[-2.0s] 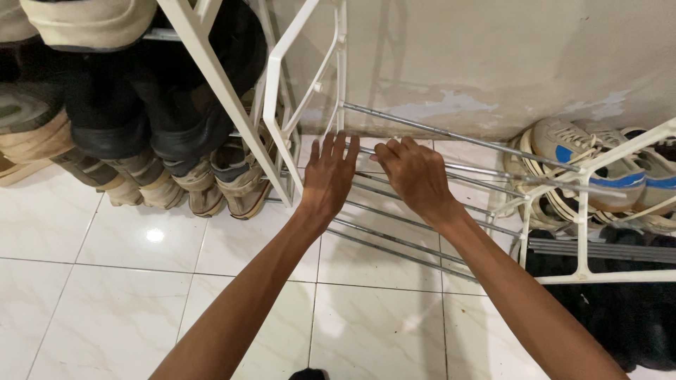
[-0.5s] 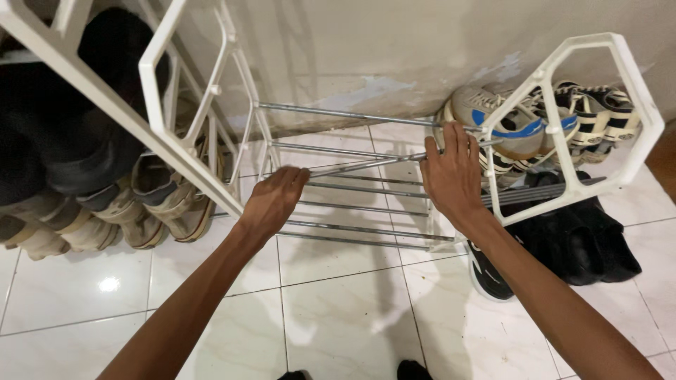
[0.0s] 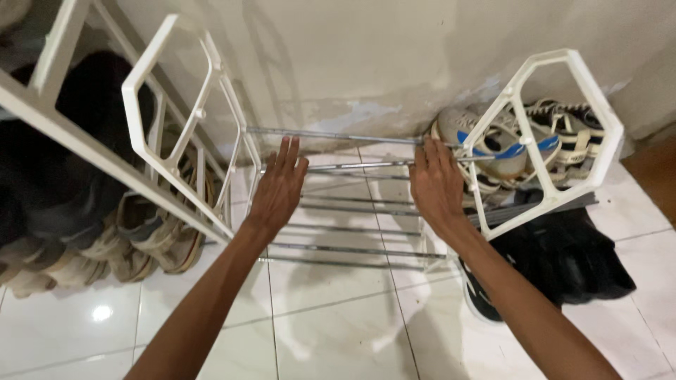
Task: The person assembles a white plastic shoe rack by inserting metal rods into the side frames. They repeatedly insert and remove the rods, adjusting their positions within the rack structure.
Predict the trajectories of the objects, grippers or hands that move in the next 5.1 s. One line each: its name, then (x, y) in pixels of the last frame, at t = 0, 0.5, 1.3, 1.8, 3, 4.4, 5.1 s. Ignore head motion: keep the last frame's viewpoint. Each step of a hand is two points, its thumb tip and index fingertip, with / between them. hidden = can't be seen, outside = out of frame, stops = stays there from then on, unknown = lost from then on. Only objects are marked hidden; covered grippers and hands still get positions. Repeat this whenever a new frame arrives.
white plastic shoe rack with metal bars: (354, 190) (341, 173) (337, 147) (338, 171) stops
silver metal rod: (378, 164) (368, 145) (358, 120) (344, 141) (480, 218) (522, 223) hidden
left hand: (294, 174)/(301, 160) (296, 152)/(295, 145) (289, 129)/(288, 125) (273, 158)/(282, 143) (409, 220)/(419, 216) (475, 240)/(477, 236) (449, 232)/(455, 226)
right hand: (415, 166)/(421, 147) (405, 147)/(409, 131) (387, 120)/(393, 88) (379, 143)/(375, 141) (461, 228)/(456, 215) (504, 236)/(499, 223) (471, 225)/(477, 225)

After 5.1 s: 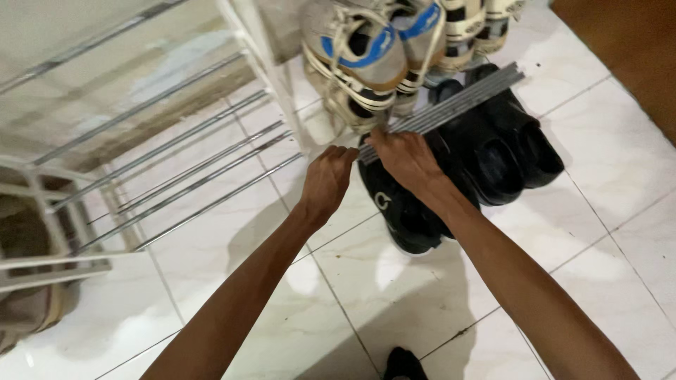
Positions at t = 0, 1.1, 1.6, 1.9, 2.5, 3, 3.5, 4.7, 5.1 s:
white plastic shoe rack with metal bars: (158, 142) (158, 142) (158, 142) (158, 142) (158, 142) (189, 191) (183, 188) (187, 182) (190, 184)
silver metal rod: (90, 44) (90, 44) (90, 44) (90, 44) (146, 114) (147, 136) (150, 132) (150, 124) (153, 132)
left hand: (347, 165)/(353, 155) (163, 193)/(162, 174) (139, 192)/(129, 171) (91, 189)/(53, 156) (82, 211)/(15, 183) (68, 217)/(19, 191) (69, 213)/outside (75, 212)/(8, 180) (80, 210)/(15, 176)
right hand: (376, 145)/(384, 142) (214, 180)/(194, 167) (212, 208)/(234, 198) (137, 172)/(130, 163) (74, 175)/(55, 148) (27, 196)/(12, 182) (9, 183)/(28, 180) (6, 183)/(23, 180) outside/(9, 177)

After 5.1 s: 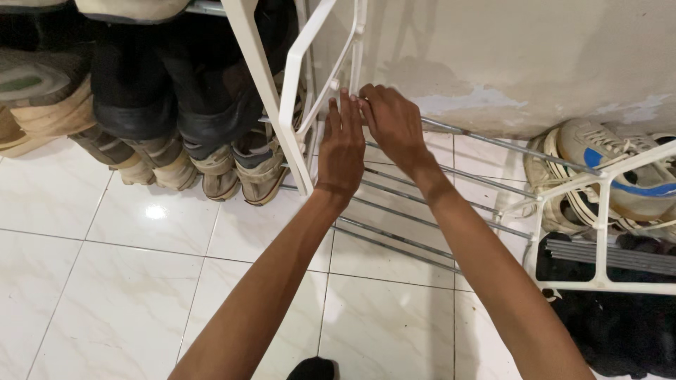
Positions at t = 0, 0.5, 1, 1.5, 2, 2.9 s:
white plastic shoe rack with metal bars: (438, 179) (438, 180) (444, 178) (467, 182) (483, 178) (516, 175)
silver metal rod: (475, 136) (478, 136) (485, 131) (511, 138) (534, 125) (576, 121)
left hand: (349, 142)/(352, 98) (347, 138)/(351, 96) (339, 145)/(350, 100) (357, 144)/(356, 101) (464, 142)/(483, 121) (491, 140)/(502, 135)
right hand: (360, 100)/(365, 99) (361, 101)/(362, 100) (363, 97)/(365, 102) (401, 113)/(412, 105) (494, 138)/(505, 126) (512, 142)/(519, 145)

